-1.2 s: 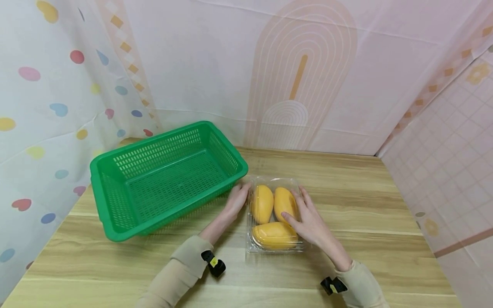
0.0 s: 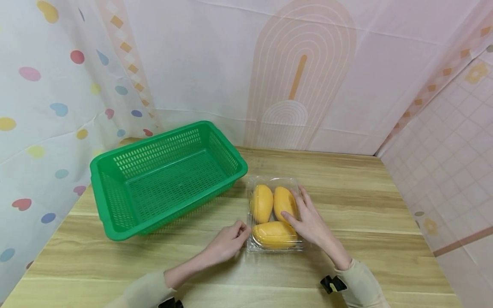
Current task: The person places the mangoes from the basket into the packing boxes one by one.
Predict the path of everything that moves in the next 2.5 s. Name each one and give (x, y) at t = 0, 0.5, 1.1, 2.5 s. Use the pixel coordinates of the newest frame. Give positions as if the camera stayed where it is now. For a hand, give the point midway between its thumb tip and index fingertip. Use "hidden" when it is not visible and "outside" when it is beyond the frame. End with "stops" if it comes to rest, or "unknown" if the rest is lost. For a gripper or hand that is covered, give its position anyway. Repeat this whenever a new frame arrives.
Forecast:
left hand: (240, 232) (242, 244) stops

